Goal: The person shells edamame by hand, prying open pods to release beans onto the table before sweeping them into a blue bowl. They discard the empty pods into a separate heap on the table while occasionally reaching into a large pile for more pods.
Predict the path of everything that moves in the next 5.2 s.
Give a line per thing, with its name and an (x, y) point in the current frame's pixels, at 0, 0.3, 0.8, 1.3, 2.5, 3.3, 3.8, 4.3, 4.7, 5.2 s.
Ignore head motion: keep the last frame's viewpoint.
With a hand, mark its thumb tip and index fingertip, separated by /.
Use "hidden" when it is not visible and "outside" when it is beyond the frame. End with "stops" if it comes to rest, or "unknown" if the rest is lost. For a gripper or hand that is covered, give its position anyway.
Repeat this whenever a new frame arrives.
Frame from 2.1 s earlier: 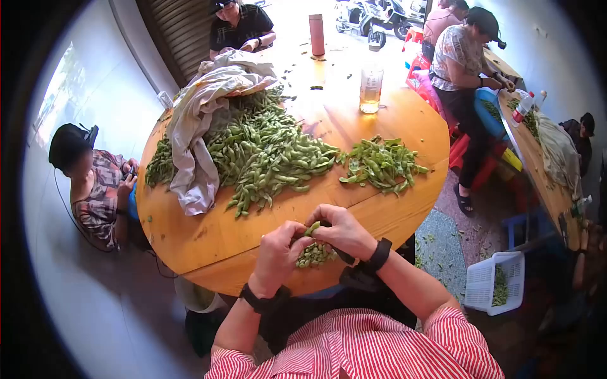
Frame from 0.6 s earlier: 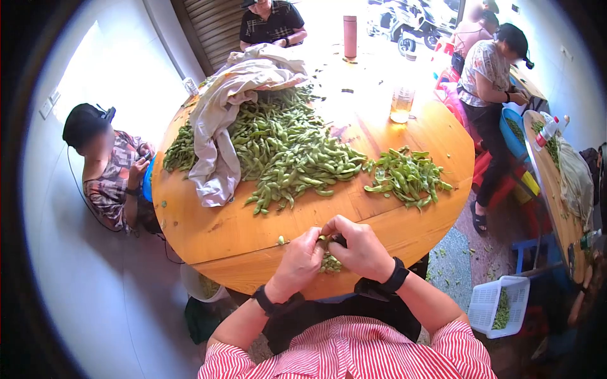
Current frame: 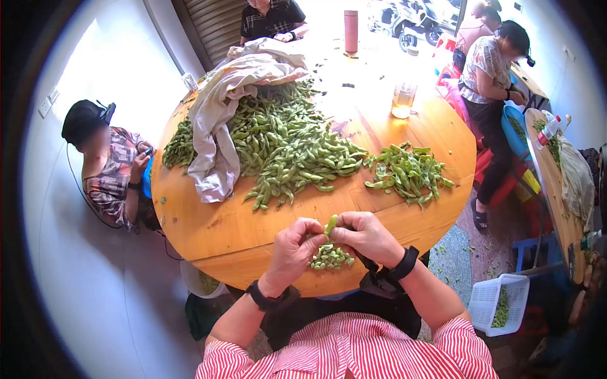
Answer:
green edamame pod: (331, 225) (328, 230) (329, 228) (351, 213) hidden hidden hidden hidden hidden hidden
green edamame pod: hidden hidden hidden hidden hidden (297, 179) (327, 212) (333, 224) stops
small black shelling tool: (361, 258) (361, 259) (352, 230) hidden (365, 208) (364, 220) (352, 222) (347, 229) (344, 230) hidden
left hand: (321, 234)/(320, 229) (324, 235)/(321, 232) (323, 233)/(326, 234) (299, 227)/(303, 224) (317, 213)/(315, 208) (304, 181)/(298, 174) (320, 221)/(321, 219) (330, 235)/(329, 230) (327, 236)/(325, 231) (322, 231)/(322, 229)
right hand: (331, 232)/(332, 238) (329, 228)/(330, 236) (334, 228)/(335, 226) (356, 212)/(357, 209) (366, 213)/(358, 197) (360, 221)/(359, 211) (346, 223)/(341, 218) (342, 232)/(337, 231) (338, 228)/(334, 223) (335, 227)/(333, 231)

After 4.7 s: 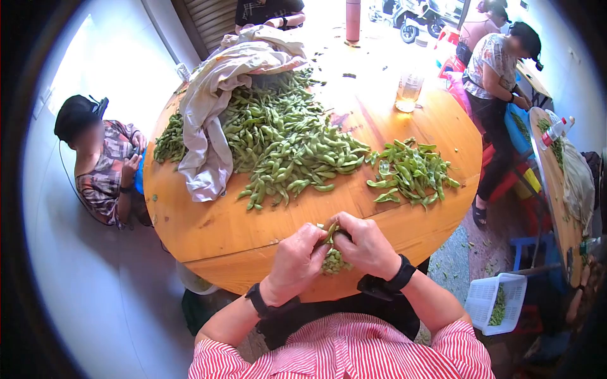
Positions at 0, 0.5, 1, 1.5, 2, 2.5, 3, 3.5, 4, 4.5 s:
green edamame pod: (331, 232) (328, 228) (323, 226) (315, 219) (312, 222) (363, 204) hidden hidden hidden hidden
left hand: (326, 241)/(324, 236) (321, 237)/(321, 234) (316, 229)/(321, 235) (313, 220)/(316, 229) (311, 225)/(314, 225) (315, 244)/(321, 238) (290, 192)/(288, 188) (321, 236)/(324, 232) (328, 244)/(325, 237) (316, 235)/(322, 246)
right hand: (338, 233)/(334, 227) (334, 232)/(332, 235) (329, 231)/(330, 236) (323, 225)/(325, 231) (321, 224)/(321, 223) (374, 202)/(375, 200) (378, 215)/(373, 207) (341, 233)/(337, 226) (338, 234)/(340, 229) (337, 240)/(331, 234)

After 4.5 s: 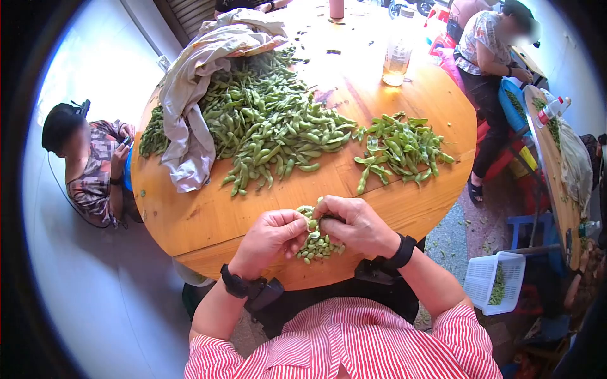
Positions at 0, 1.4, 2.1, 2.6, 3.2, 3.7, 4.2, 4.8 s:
green edamame pod: (314, 221) (304, 215) (353, 174) (359, 167) stops
green edamame pod: hidden hidden hidden (303, 180) (310, 205) (312, 210) stops
small black shelling tool: (332, 218) hidden hidden (357, 195) (328, 210) stops
left hand: (302, 219)/(308, 230) (300, 214)/(304, 208) (305, 218)/(306, 212) (301, 181)/(296, 178) (308, 214)/(305, 207) stops
right hand: (325, 223)/(317, 217) (312, 214)/(319, 213) (368, 169)/(371, 171) (353, 198)/(350, 190) (321, 211)/(315, 208) stops

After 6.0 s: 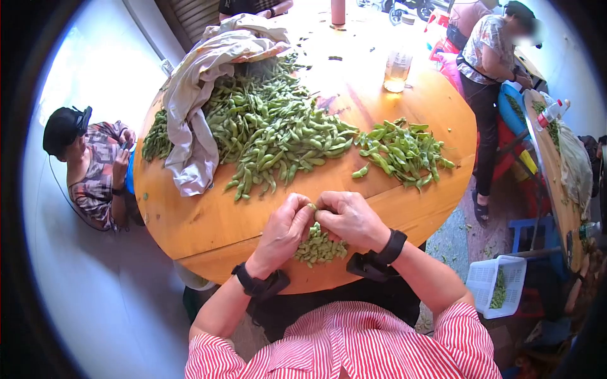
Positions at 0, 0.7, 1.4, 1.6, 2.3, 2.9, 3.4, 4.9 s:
bunch of empty edamame shells: (404, 152) (404, 152) (406, 145) (409, 147) (423, 156) (460, 206) (448, 239) hidden
left hand: (311, 207)/(312, 209) (303, 210)/(309, 200) (364, 165)/(356, 145) (369, 164)/(361, 143) (408, 165)/(410, 140) (450, 210)/(455, 190) (421, 130)/(418, 109) (258, 181)/(246, 163)
right hand: (322, 213)/(318, 215) (333, 194)/(332, 194) (429, 156)/(434, 148) (440, 159)/(445, 132) (440, 165)/(430, 131) (469, 209)/(473, 186) (467, 231)/(464, 215) (395, 222)/(388, 220)

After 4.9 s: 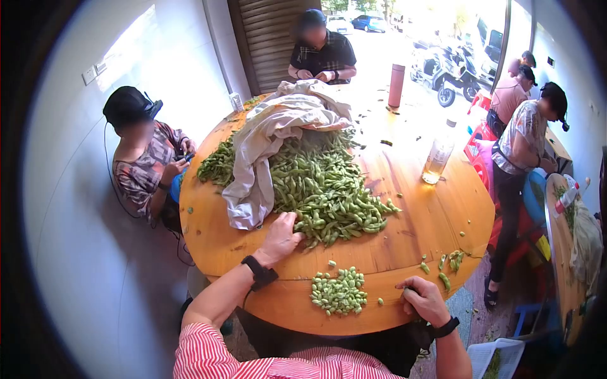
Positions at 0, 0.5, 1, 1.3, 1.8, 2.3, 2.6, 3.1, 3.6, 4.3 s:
small black shelling tool: (409, 289) (412, 288) (415, 289) (416, 289) (415, 288) (414, 289) (415, 288) (415, 288) (414, 288) (372, 288)
left hand: (302, 236)/(296, 218) (292, 193)/(282, 162) (306, 195)/(311, 182) (304, 166)/(296, 153) (312, 185)/(306, 173) (285, 198)/(281, 178) (292, 217)/(298, 191) (322, 242)/(321, 209) (330, 232)/(334, 202) (340, 279)/(341, 272)
right hand: (406, 292)/(400, 289) (409, 291)/(403, 289) (410, 292)/(405, 288) (411, 291)/(405, 288) (410, 291)/(406, 287) (411, 291)/(406, 288) (410, 292)/(405, 288) (411, 291)/(406, 288) (410, 291)/(405, 287) (369, 290)/(370, 285)

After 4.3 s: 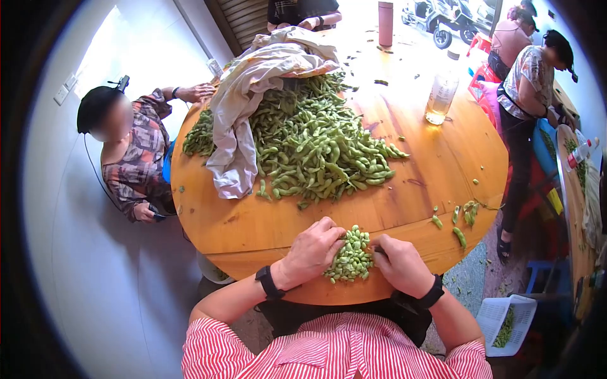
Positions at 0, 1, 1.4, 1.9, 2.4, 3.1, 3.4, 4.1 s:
green edamame pod: hidden hidden hidden hidden hidden (346, 236) (345, 241) (349, 248)
small black shelling tool: (378, 250) hidden hidden hidden hidden (360, 242) (363, 248) hidden
left hand: (341, 242)/(342, 234) (299, 194)/(300, 183) (276, 170)/(277, 155) (292, 162)/(296, 149) (294, 169)/(290, 163) (341, 244)/(345, 245) (341, 248)/(343, 243) (346, 257)/(345, 252)
right hand: (376, 252)/(376, 247) (349, 232)/(347, 228) (357, 235)/(355, 230) (355, 234)/(351, 227) (353, 240)/(351, 233) (351, 243)/(349, 230) (357, 250)/(353, 243) (358, 250)/(360, 246)

